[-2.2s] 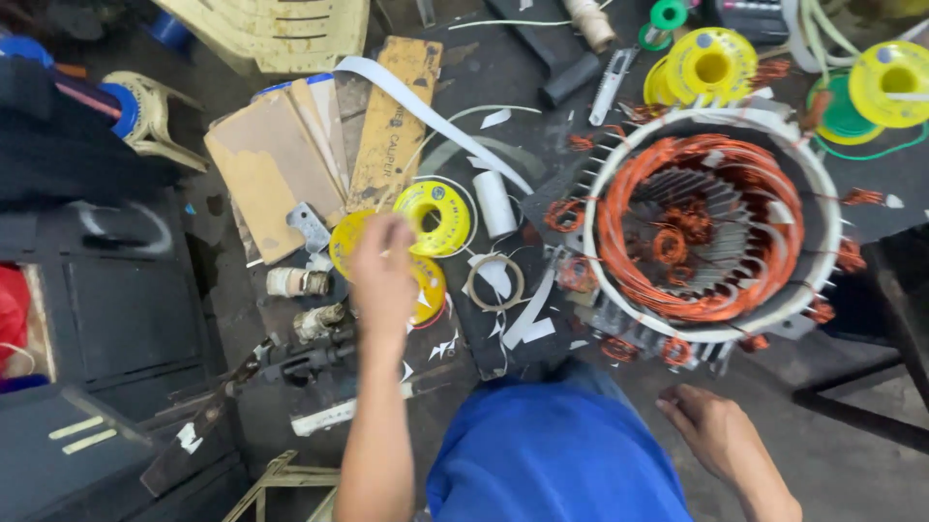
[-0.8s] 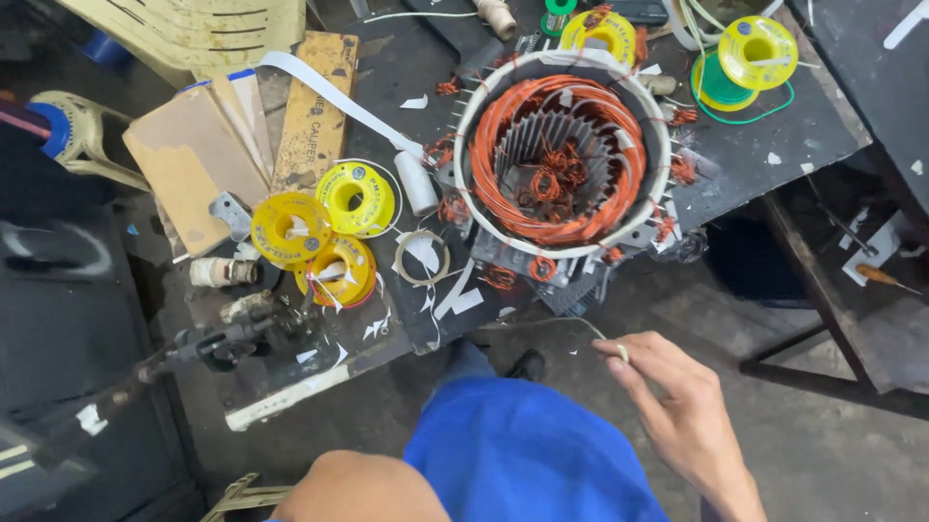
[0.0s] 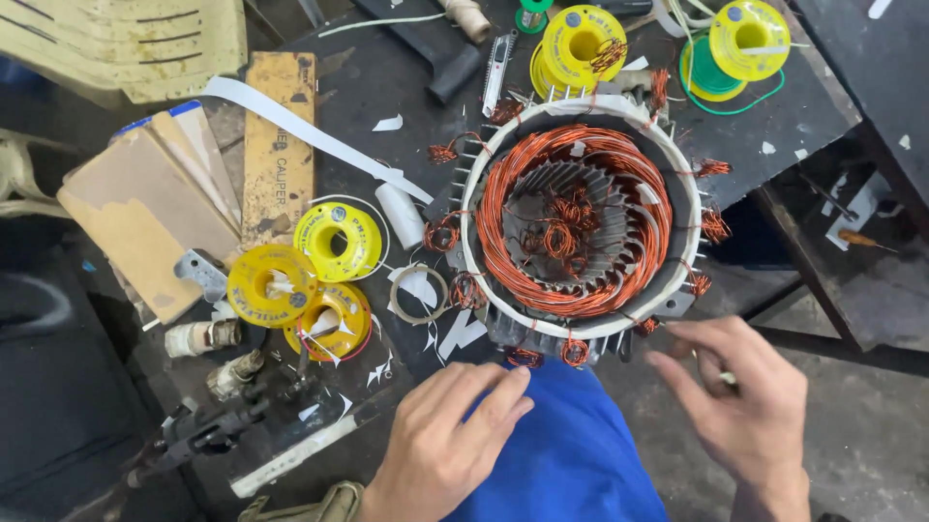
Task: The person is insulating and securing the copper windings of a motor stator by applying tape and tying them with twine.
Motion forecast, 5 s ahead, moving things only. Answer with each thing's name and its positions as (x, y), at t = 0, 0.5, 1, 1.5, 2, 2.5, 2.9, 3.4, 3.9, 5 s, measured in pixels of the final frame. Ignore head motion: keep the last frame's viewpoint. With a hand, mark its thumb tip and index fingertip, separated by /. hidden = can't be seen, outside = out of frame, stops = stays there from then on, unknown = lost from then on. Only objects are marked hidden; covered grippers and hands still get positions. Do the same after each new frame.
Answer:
long pale insulating sleeve: (723, 377) (728, 398) (616, 248) (580, 234) (731, 176) (707, 194) (752, 186) (721, 227) (649, 256) (631, 230)
left hand: (533, 397)/(525, 372) (596, 354)/(582, 329) (581, 364)/(562, 310) (551, 336)/(549, 313) (539, 290)/(560, 271) (576, 246)/(574, 267) (568, 262)/(589, 247) (579, 230)/(612, 215) (548, 222)/(581, 227) (563, 245)/(593, 211)
right hand: (652, 353)/(672, 327) (656, 353)/(661, 332) (631, 242)/(606, 223) (599, 249)/(552, 204) (681, 190)/(651, 167) (661, 199)/(640, 185) (681, 187)/(668, 179) (665, 230)/(646, 208) (675, 237)/(634, 234) (614, 251)/(594, 218)

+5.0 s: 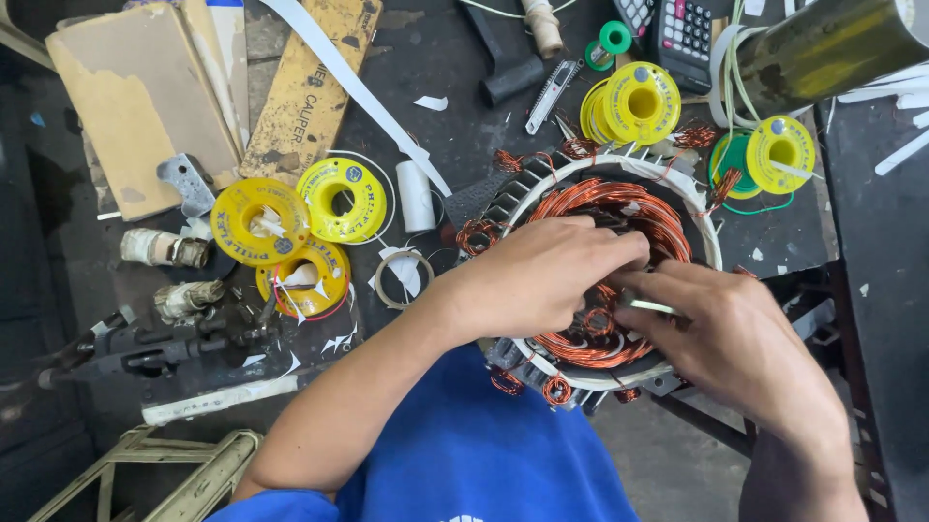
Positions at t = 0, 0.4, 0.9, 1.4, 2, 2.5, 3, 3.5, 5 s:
motor stator with copper windings: (607, 270) (600, 268) (604, 257) (593, 254) (595, 256) (592, 246) (589, 240) (593, 246) (587, 268)
long pale insulating sleeve: (650, 306) (739, 304) (651, 300) (688, 304) (827, 296) (787, 285) (776, 282) (662, 349) (818, 406)
left hand: (583, 297)/(625, 277) (577, 282)/(628, 286) (604, 281)/(612, 272) (600, 341)/(585, 328) (574, 323)/(572, 334) (610, 298)/(608, 302) (591, 301)/(634, 267) (602, 282)/(602, 282) (710, 208)/(705, 218)
right hand: (627, 319)/(619, 281) (667, 313)/(655, 282) (678, 295)/(670, 295) (642, 319)/(617, 282) (729, 273)/(707, 255) (701, 276)/(683, 249) (694, 275)/(672, 242) (623, 316)/(624, 294) (712, 415)/(708, 367)

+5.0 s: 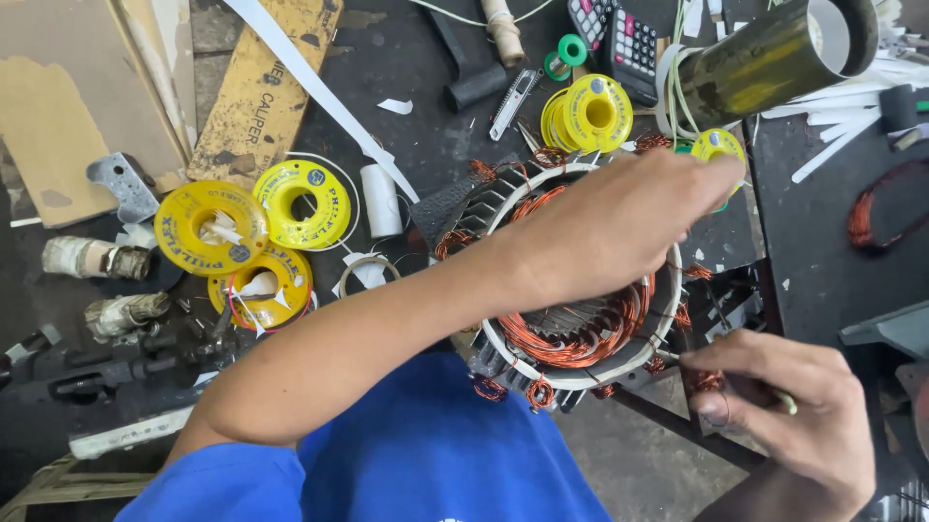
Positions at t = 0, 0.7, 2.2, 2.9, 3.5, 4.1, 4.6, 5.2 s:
long pale insulating sleeve: (785, 400) (598, 286) (776, 345) (738, 361) (729, 305) (617, 266) (738, 214) (768, 303)
left hand: (688, 220)/(686, 231) (654, 214)/(672, 202) (570, 309)/(579, 306) (549, 251)/(561, 255) (604, 255)/(594, 254) (559, 307)/(557, 265) (615, 229)/(623, 225) (634, 221)/(638, 221)
right hand: (692, 414)/(685, 368) (611, 300)/(606, 280) (708, 313)/(685, 281) (689, 326)/(653, 302) (674, 283)/(670, 258) (585, 298)/(611, 276) (662, 245)/(669, 228) (708, 279)/(711, 262)

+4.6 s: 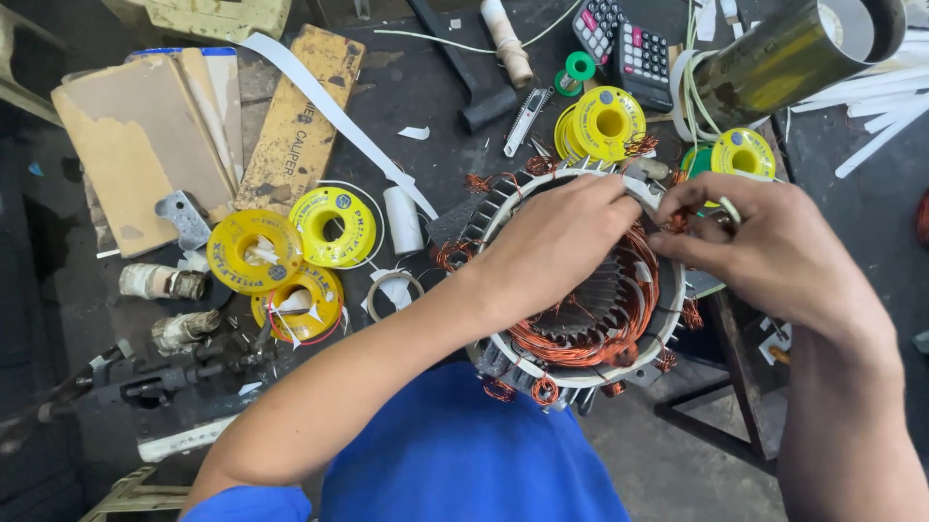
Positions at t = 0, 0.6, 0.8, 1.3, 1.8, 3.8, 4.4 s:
long pale insulating sleeve: (730, 210) (765, 298) (745, 336) (753, 351) (714, 344) (762, 383) hidden
left hand: (609, 233)/(616, 229) (630, 225)/(633, 224) (640, 237)/(635, 226) (695, 246)/(693, 236) (705, 253)/(699, 243) (653, 258)/(660, 271) (656, 261)/(645, 253)
right hand: (657, 246)/(663, 228) (701, 276)/(704, 259) (708, 276)/(722, 250) (735, 272)/(752, 240) (747, 251)/(739, 250) (826, 363)/(828, 334) (668, 336)/(669, 301)

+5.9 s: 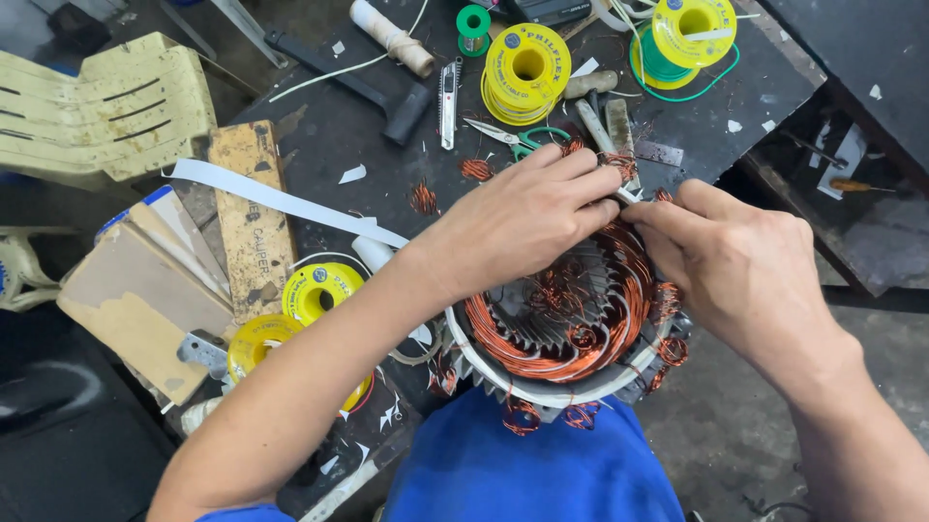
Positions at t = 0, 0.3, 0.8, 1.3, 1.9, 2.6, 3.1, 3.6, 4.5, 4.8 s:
long pale insulating sleeve: hidden hidden (695, 289) (710, 279) (697, 370) (730, 342) (715, 374) (747, 343) hidden hidden
left hand: (599, 224)/(605, 211) (591, 221)/(602, 210) (603, 221)/(587, 223) (608, 212)/(589, 219) (602, 204)/(587, 218) (595, 204)/(588, 218) (601, 205)/(584, 220) (608, 232)/(596, 216) (613, 216)/(594, 228) (651, 261)/(610, 224)
right hand: (648, 223)/(633, 214) (645, 230)/(634, 215) (634, 314)/(638, 252) (654, 255)/(659, 236) (715, 327)/(685, 289) (773, 350)/(745, 289) (803, 358)/(756, 356) (701, 313)/(724, 269) (680, 334)/(671, 289) (669, 331)/(664, 299)

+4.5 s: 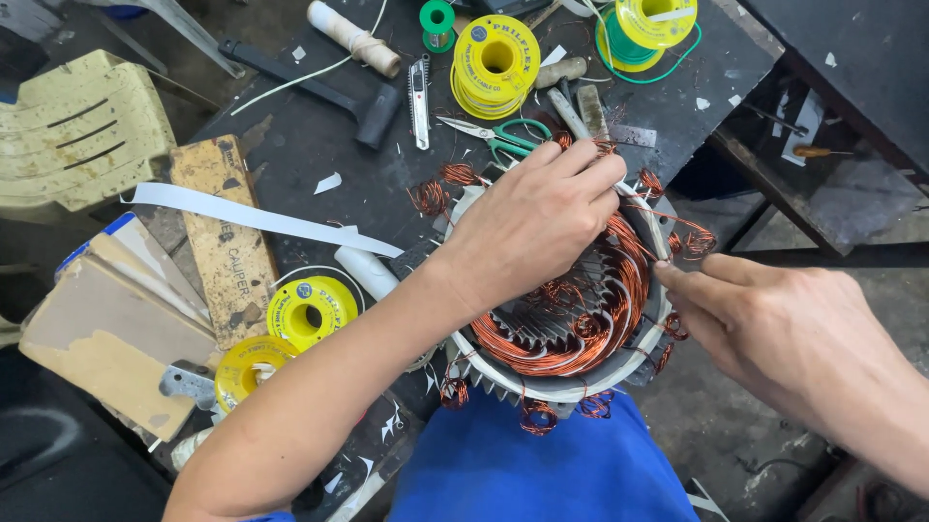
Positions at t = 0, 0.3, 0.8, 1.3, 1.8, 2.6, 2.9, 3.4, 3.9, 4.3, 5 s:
motor stator with copper windings: (557, 287) (556, 287) (550, 283) (547, 288) (543, 285) (543, 280) (547, 277) (548, 280) (544, 310) (555, 312) (560, 321)
long pale insulating sleeve: hidden hidden (725, 309) (694, 331) hidden hidden (711, 185) (677, 225) hidden hidden hidden
left hand: (607, 204)/(588, 218) (648, 246)/(603, 212) (658, 275)/(614, 219) (655, 303)/(618, 235) (647, 296)/(620, 234) (637, 276)/(610, 206) (641, 284)/(608, 201) (600, 190)/(606, 144) (568, 205)/(576, 191) (562, 220)/(565, 223) (578, 206)/(582, 207)
right hand: (681, 315)/(668, 271) (670, 313)/(661, 281) (666, 320)/(646, 312) (717, 368)/(711, 373) (697, 259)/(706, 253) (654, 223)/(684, 236) (665, 229)/(670, 236) (654, 162)/(687, 158) (601, 145)/(585, 127) (623, 173)/(614, 183) (621, 150)/(603, 159)

